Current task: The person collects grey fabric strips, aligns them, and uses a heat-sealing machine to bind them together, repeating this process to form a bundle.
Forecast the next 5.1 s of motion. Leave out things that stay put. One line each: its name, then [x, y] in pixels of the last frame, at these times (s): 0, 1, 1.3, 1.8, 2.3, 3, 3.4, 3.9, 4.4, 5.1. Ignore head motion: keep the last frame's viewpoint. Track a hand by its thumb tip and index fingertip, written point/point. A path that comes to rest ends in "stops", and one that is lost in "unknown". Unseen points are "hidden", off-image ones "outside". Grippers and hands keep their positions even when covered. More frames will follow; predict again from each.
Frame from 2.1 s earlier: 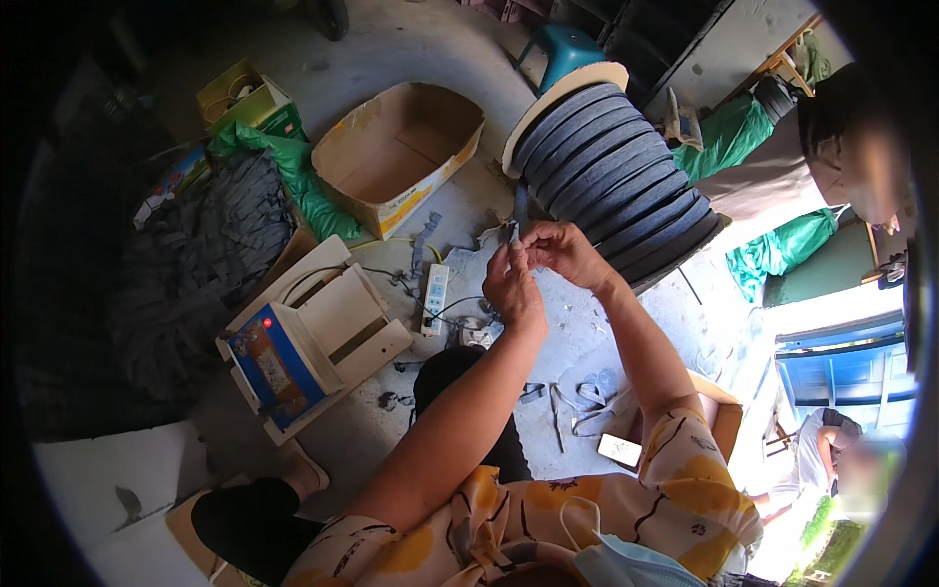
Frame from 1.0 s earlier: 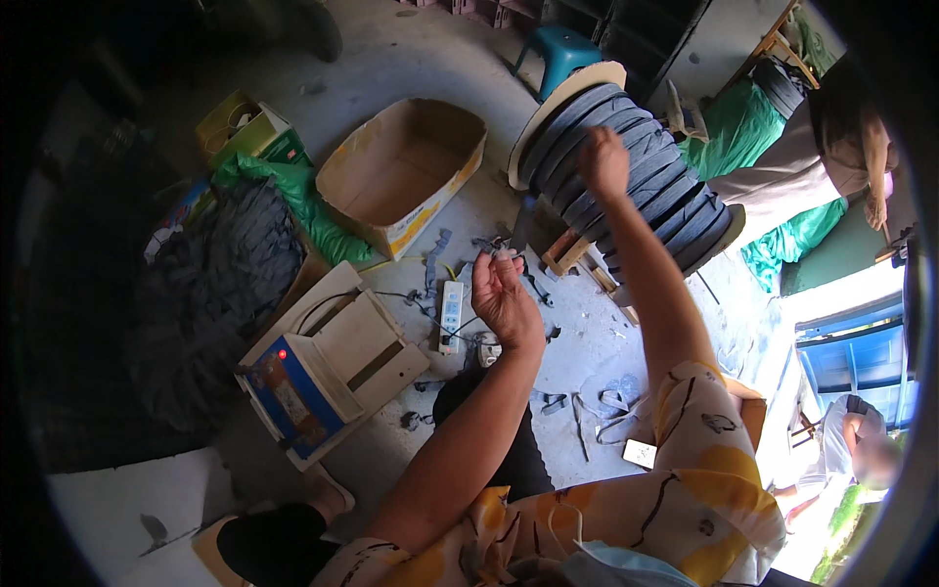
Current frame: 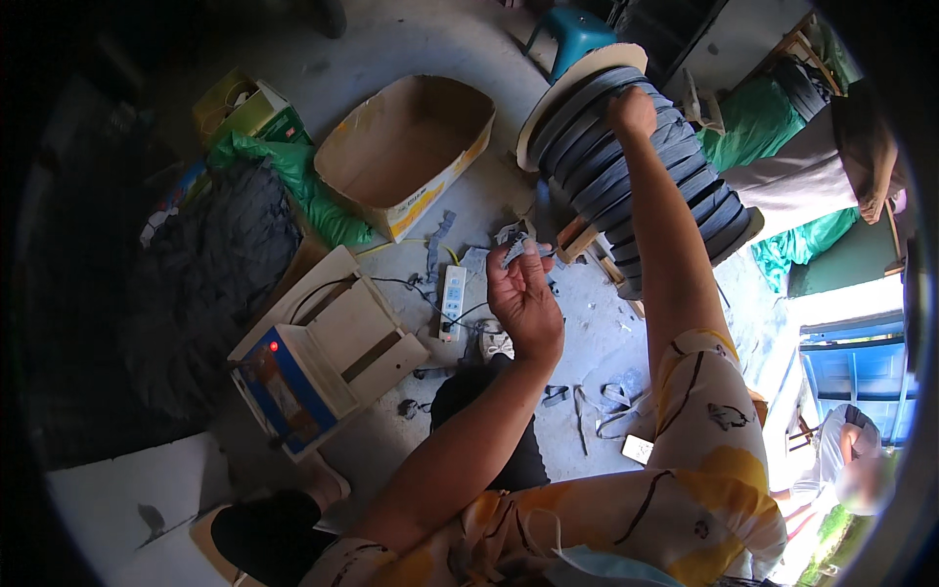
bundle of grey fabric strips: [519, 248] [502, 256] [494, 269] [414, 266] [369, 283] [334, 296] [379, 273] [343, 277] [348, 269] [337, 270]
left hand: [534, 249]/[525, 241] [510, 249]/[501, 244] [500, 264]/[499, 265] [402, 273]/[399, 277] [357, 287]/[365, 283] [321, 305]/[333, 287] [313, 300]/[324, 282] [302, 294]/[322, 287] [301, 290]/[320, 282] [294, 289]/[312, 281]
right hand: [614, 98]/[626, 96] [557, 177]/[552, 168] [539, 213]/[540, 208] [463, 242]/[460, 229] [396, 280]/[398, 273] [350, 322]/[332, 290] [344, 334]/[325, 297] [589, 178]/[603, 151] [628, 149]/[638, 124] [581, 164]/[585, 143]

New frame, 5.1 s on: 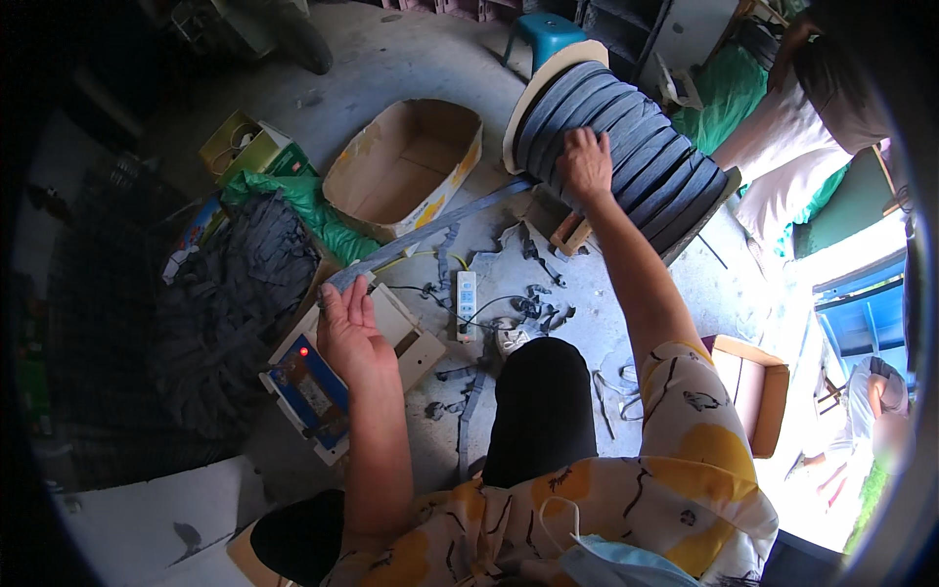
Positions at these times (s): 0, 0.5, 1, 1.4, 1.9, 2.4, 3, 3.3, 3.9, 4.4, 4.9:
bundle of grey fabric strips: [358, 270] [366, 265] [364, 258] [363, 273] [387, 279] [373, 281] [361, 299] [372, 297] [372, 288] [382, 277] [363, 291]
left hand: [322, 288]/[336, 283] [333, 278]/[346, 277] [329, 272]/[341, 269] [341, 282]/[351, 277] [361, 283]/[373, 282] [345, 289]/[360, 289] [350, 297]/[365, 291] [349, 302]/[363, 289] [338, 305]/[351, 292] [328, 308]/[338, 295] [320, 315]/[336, 301]
right hand: [567, 157]/[568, 138] [622, 112]/[615, 93] [625, 95]/[620, 89] [561, 138]/[555, 131] [470, 224]/[448, 218] [418, 269]/[410, 258] [373, 293]/[371, 290] [371, 290]/[376, 290] [400, 243]/[397, 232] [595, 82]/[588, 57] [495, 184]/[491, 179]

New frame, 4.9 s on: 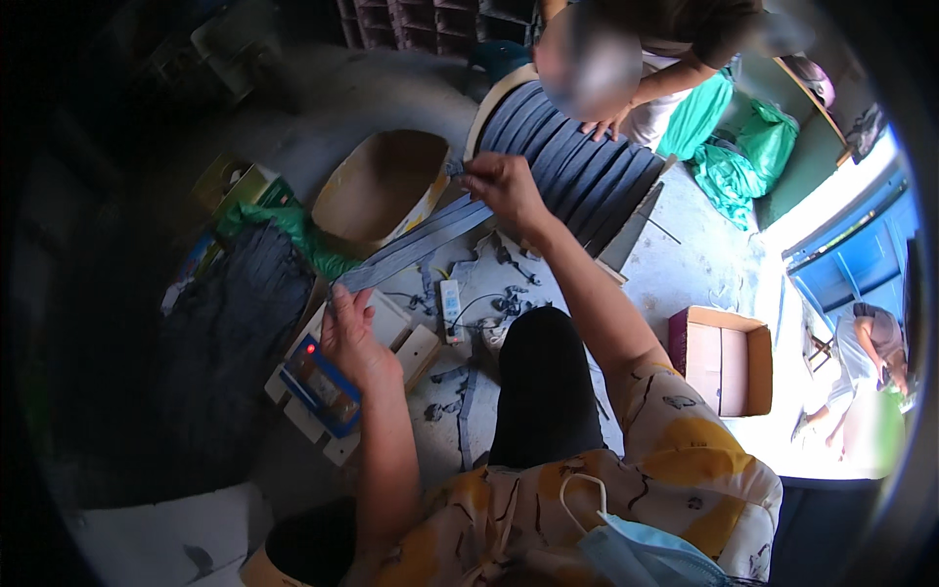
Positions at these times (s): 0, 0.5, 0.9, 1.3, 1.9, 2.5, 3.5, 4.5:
bundle of grey fabric strips: [370, 271] [371, 282] [355, 295] [381, 278] [366, 285] [364, 286] [357, 315] [360, 307]
left hand: [336, 291]/[346, 284] [357, 288]/[372, 285] [347, 298]/[355, 288] [339, 300]/[345, 289] [321, 300]/[329, 302] [321, 305]/[331, 295] [337, 318]/[351, 309] [329, 324]/[338, 309]
right hand: [466, 182]/[462, 179] [396, 282]/[393, 275] [381, 315]/[363, 289] [367, 329]/[351, 287] [452, 236]/[452, 210] [541, 105]/[542, 100] [398, 314]/[349, 294] [375, 332]/[331, 302]

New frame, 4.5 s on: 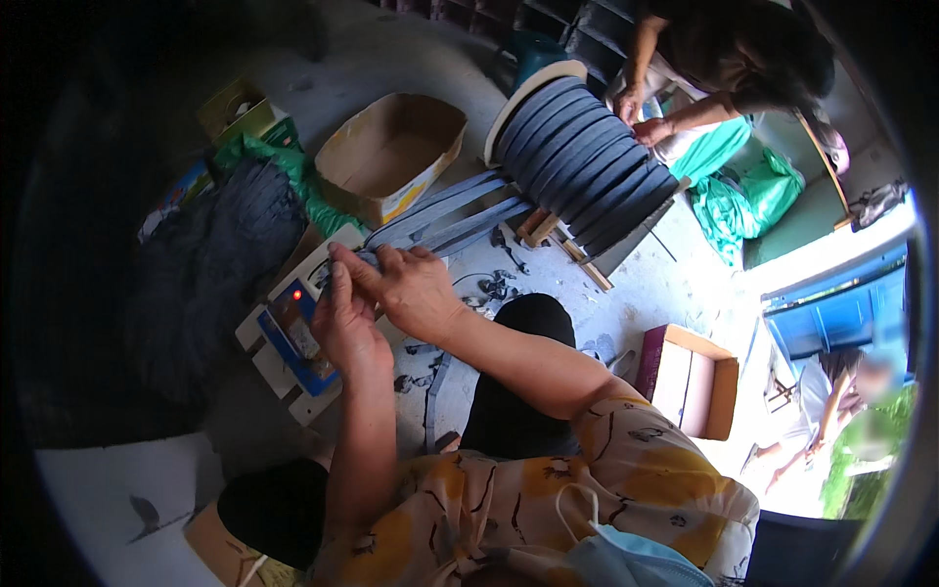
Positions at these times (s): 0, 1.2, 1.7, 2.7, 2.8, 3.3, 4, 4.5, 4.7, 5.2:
bundle of grey fabric strips: [370, 255] [361, 257] [359, 252] [358, 270] [342, 282] [339, 303] [352, 296] [331, 295] [356, 278] [366, 274]
left hand: [334, 267]/[342, 254] [311, 273]/[324, 264] [300, 274]/[312, 262] [315, 285]/[321, 278] [313, 293]/[318, 286] [324, 313]/[327, 300] [344, 306]/[345, 289] [340, 295]/[347, 269] [331, 293]/[337, 280] [334, 286]/[344, 277]
right hand: [379, 285]/[341, 243] [410, 267]/[398, 230] [482, 186]/[514, 159] [425, 256]/[414, 234] [393, 293]/[379, 269] [386, 324]/[367, 294] [373, 309]/[352, 272] [360, 314]/[351, 269] [426, 276]/[420, 226] [594, 149]/[591, 148]

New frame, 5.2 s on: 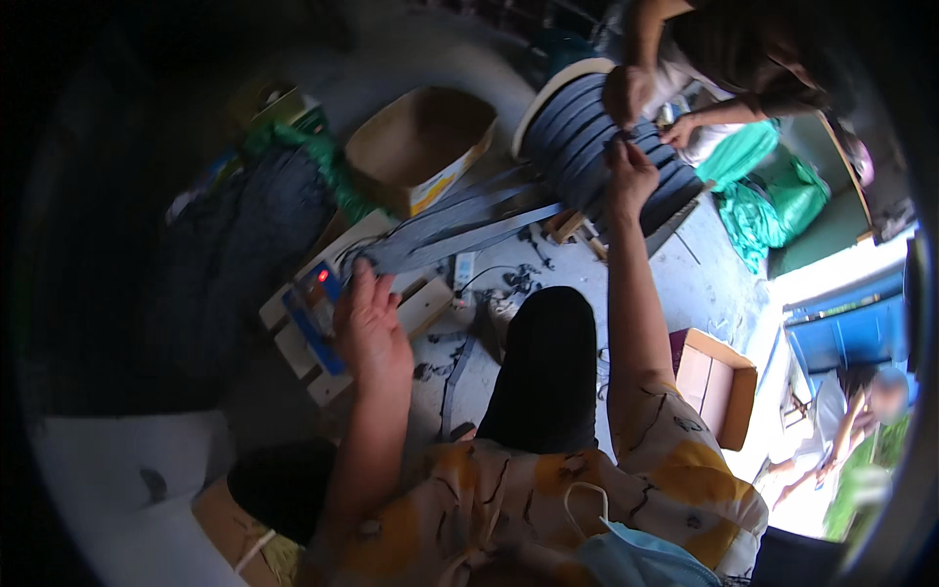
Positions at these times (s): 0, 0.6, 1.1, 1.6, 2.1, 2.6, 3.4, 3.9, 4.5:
bundle of grey fabric strips: [389, 255] [390, 267] [375, 279] [372, 277] [381, 261] [367, 284] [380, 279] [393, 280] [377, 291]
left hand: [357, 265]/[367, 259] [368, 275]/[381, 265] [371, 284]/[378, 267] [373, 290]/[379, 265] [348, 277]/[370, 259] [333, 294]/[354, 283] [358, 288]/[364, 282] [369, 283]/[387, 276] [368, 288]/[382, 274]
right hand: [618, 144]/[615, 143] [429, 264]/[417, 241] [403, 289]/[386, 263] [394, 300]/[390, 278] [381, 305]/[367, 260] [431, 300]/[424, 254] [635, 134]/[622, 134] [437, 262]/[427, 244] [416, 308]/[388, 276]

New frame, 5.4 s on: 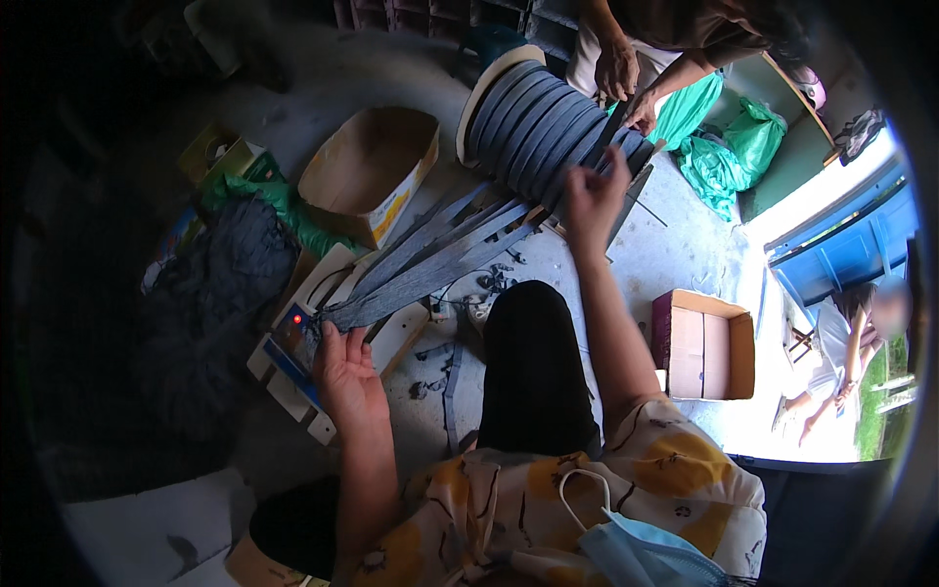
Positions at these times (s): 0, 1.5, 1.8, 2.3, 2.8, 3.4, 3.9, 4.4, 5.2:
bundle of grey fabric strips: [357, 308] [355, 325] [354, 326] [384, 302] [365, 316] [367, 322] [358, 330] [356, 337] [362, 323]
left hand: [324, 328]/[334, 315] [352, 329]/[359, 314] [359, 334]/[360, 320] [336, 334]/[356, 311] [331, 335]/[347, 321] [338, 337]/[350, 326] [345, 335]/[360, 331] [359, 337]/[359, 322] [340, 339]/[357, 317]
right hand: [571, 169]/[609, 148] [383, 320]/[366, 304] [380, 341]/[364, 315] [366, 356]/[359, 332] [562, 174]/[602, 147] [575, 132]/[560, 137] [397, 312]/[388, 301] [385, 344]/[361, 323] [380, 360]/[356, 327]

